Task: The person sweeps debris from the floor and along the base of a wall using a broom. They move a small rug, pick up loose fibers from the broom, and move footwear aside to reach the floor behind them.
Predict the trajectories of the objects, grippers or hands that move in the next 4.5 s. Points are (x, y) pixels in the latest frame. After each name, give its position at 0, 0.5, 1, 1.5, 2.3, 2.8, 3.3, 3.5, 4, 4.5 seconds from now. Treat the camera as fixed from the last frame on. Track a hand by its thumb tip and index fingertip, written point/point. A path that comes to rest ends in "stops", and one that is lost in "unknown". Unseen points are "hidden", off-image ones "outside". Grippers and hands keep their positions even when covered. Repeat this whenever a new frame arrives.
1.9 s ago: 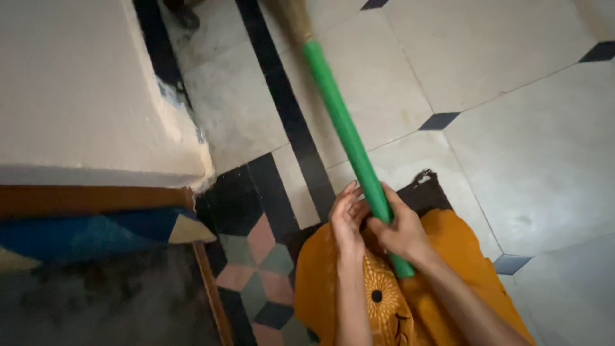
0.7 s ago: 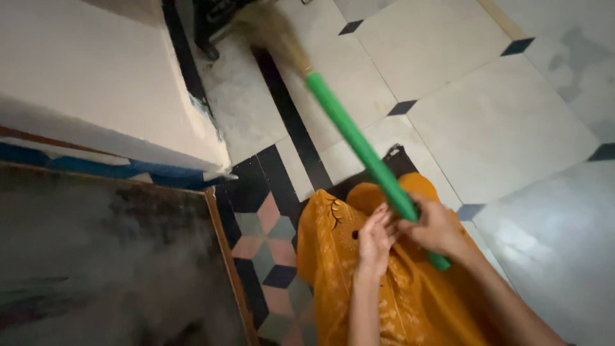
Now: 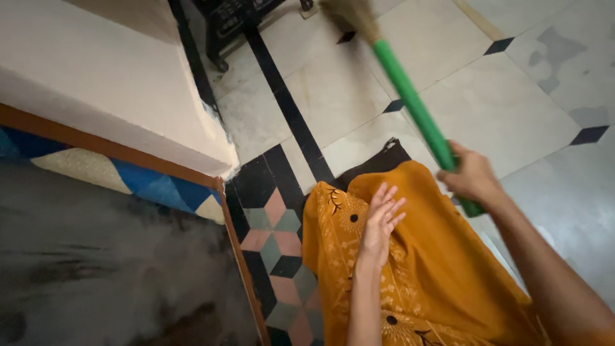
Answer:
grass broom with green handle: (400, 82) (379, 110) (434, 98) (395, 112) (360, 126) (431, 159) (322, 88) (332, 100) (364, 165) (286, 132)
left hand: (390, 200)/(384, 183) (413, 199)/(407, 185) (420, 202)/(420, 189) (402, 202)/(403, 190) (382, 189)/(371, 175) (407, 194)/(413, 181) (384, 198)/(394, 185) (390, 197)/(401, 185) (393, 200)/(398, 188) (365, 202)/(368, 192)
right hand: (441, 175)/(449, 143) (426, 190)/(433, 158) (448, 198)/(466, 165) (440, 213)/(450, 173) (447, 241)/(436, 186) (590, 207)/(552, 163) (447, 145)/(421, 107) (457, 165)/(444, 142) (489, 227)/(472, 197) (391, 219)/(386, 187)

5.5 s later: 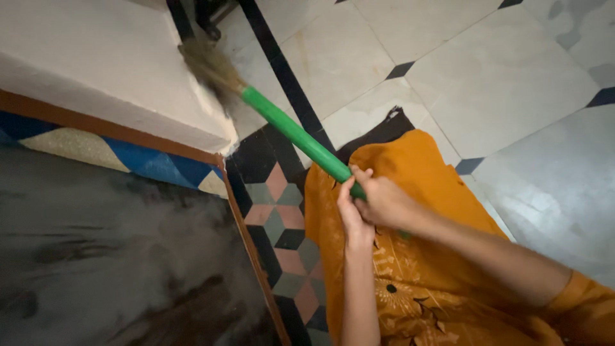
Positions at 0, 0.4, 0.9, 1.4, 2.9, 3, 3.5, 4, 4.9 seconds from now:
grass broom with green handle: (283, 124) (292, 122) (526, 42) (420, 77) (523, 96) (571, 170) (586, 235) (384, 117) outside
left hand: (350, 179)/(362, 169) (358, 180)/(371, 171) (404, 178)/(405, 166) (413, 183)/(405, 165) (425, 184)/(410, 152) (455, 193)/(443, 163) (443, 192)/(441, 187) (262, 254)/(255, 268) outside
right hand: (360, 201)/(355, 164) (361, 197)/(359, 160) (521, 169)/(537, 139) (446, 186)/(464, 146) (402, 248)/(433, 207) (410, 267)/(435, 226) (558, 248)/(586, 230) (352, 144)/(362, 131) outside

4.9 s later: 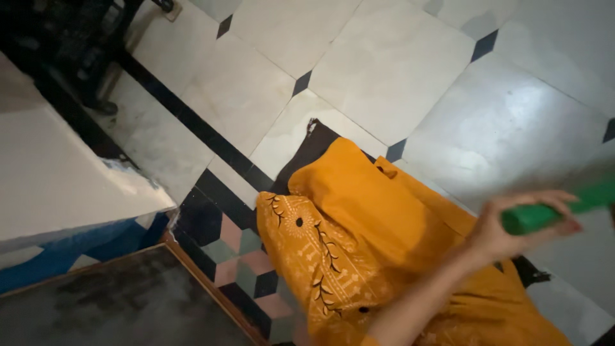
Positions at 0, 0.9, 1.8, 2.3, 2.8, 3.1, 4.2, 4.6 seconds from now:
grass broom with green handle: (591, 197) (377, 87) (274, 177) (225, 164) (485, 132) (304, 152) (568, 28) outside
left hand: (567, 237)/(560, 225) (304, 282)/(297, 275) outside outside (386, 256)/(381, 249) (286, 321)/(279, 324) (491, 194)/(487, 177) (463, 140)/(456, 127)
right hand: (571, 156)/(579, 154) (344, 150)/(346, 138) (240, 235)/(247, 227) (215, 243)/(212, 240) (439, 159)/(445, 154) (285, 194)/(287, 189) (498, 135)/(517, 116) (483, 128)/(510, 80)

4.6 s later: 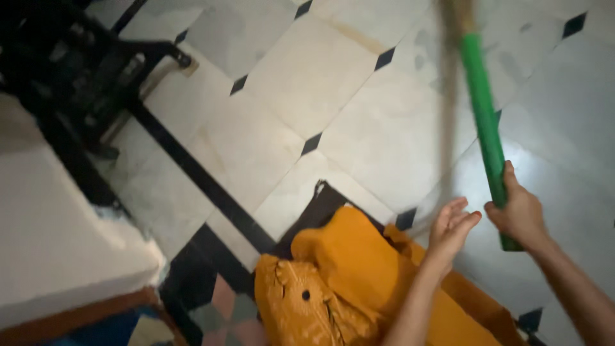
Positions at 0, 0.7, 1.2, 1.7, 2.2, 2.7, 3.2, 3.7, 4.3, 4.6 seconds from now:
grass broom with green handle: (478, 82) outside (370, 50) (398, 45) (347, 105) (288, 182) (442, 85) (328, 175) (592, 78) (544, 102)
left hand: (475, 216)/(465, 199) (429, 176)/(428, 167) (424, 172)/(419, 161) (422, 179)/(415, 169) (385, 187)/(421, 184) (370, 252)/(348, 235) (385, 260)/(382, 238) (382, 257)/(368, 237) (424, 266)/(414, 237) (459, 274)/(452, 243)
right hand: (491, 202)/(515, 157) (497, 62)/(524, 40) (438, 132)/(436, 100) (435, 142)/(442, 102) (433, 198)/(420, 158) (374, 263)/(357, 219) (472, 235)/(486, 182) (420, 280)/(407, 224) (528, 219)/(569, 180) (515, 243)/(554, 196)

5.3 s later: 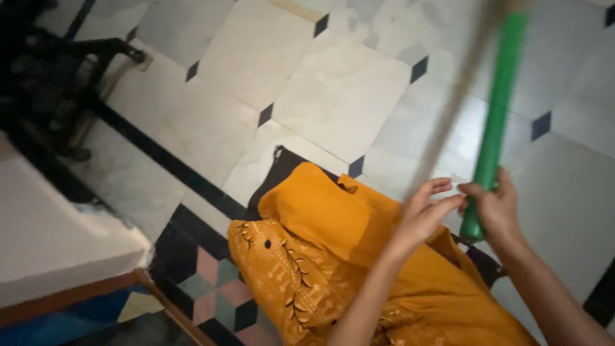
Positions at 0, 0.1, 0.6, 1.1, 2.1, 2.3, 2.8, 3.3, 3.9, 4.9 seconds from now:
grass broom with green handle: (508, 58) (580, 71) outside outside outside outside outside (578, 111) (562, 79) (353, 68)
left hand: (457, 199)/(448, 180) (480, 199)/(470, 181) (496, 195)/(481, 181) (503, 188)/(489, 172) (507, 198)/(499, 182) (514, 204)/(507, 190) (533, 215)/(518, 194) (523, 224)/(503, 199) (494, 211)/(475, 194) (433, 189)/(428, 177)
right hand: (468, 187)/(486, 167) (504, 180)/(529, 163) (599, 148)/outside (597, 91)/outside (592, 169)/outside outside (607, 177)/outside (540, 199)/(562, 187) (518, 172)/(542, 158) (416, 169)/(415, 138)

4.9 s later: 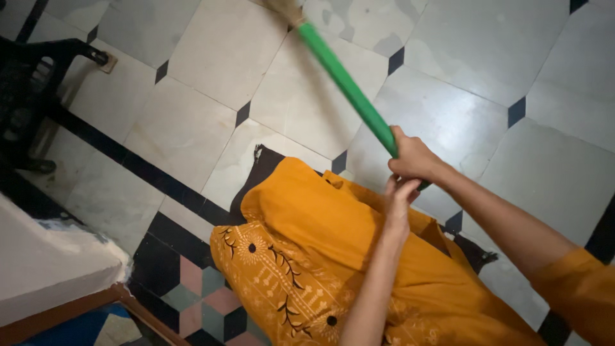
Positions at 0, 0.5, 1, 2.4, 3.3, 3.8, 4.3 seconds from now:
grass broom with green handle: (329, 62) (471, 31) (298, 109) (284, 104) (283, 207) (226, 183) (198, 162)
left hand: (416, 181)/(410, 169) (423, 188)/(419, 171) (367, 175)/(350, 164) (280, 205)/(273, 190) (312, 182)/(315, 168) (296, 190)/(299, 170) (303, 189)/(306, 166)
right hand: (398, 162)/(395, 130) (450, 126)/(467, 99) (386, 195)/(365, 159) (357, 208)/(347, 157) (417, 156)/(379, 137) (356, 149)/(328, 125) (308, 129)/(286, 104)

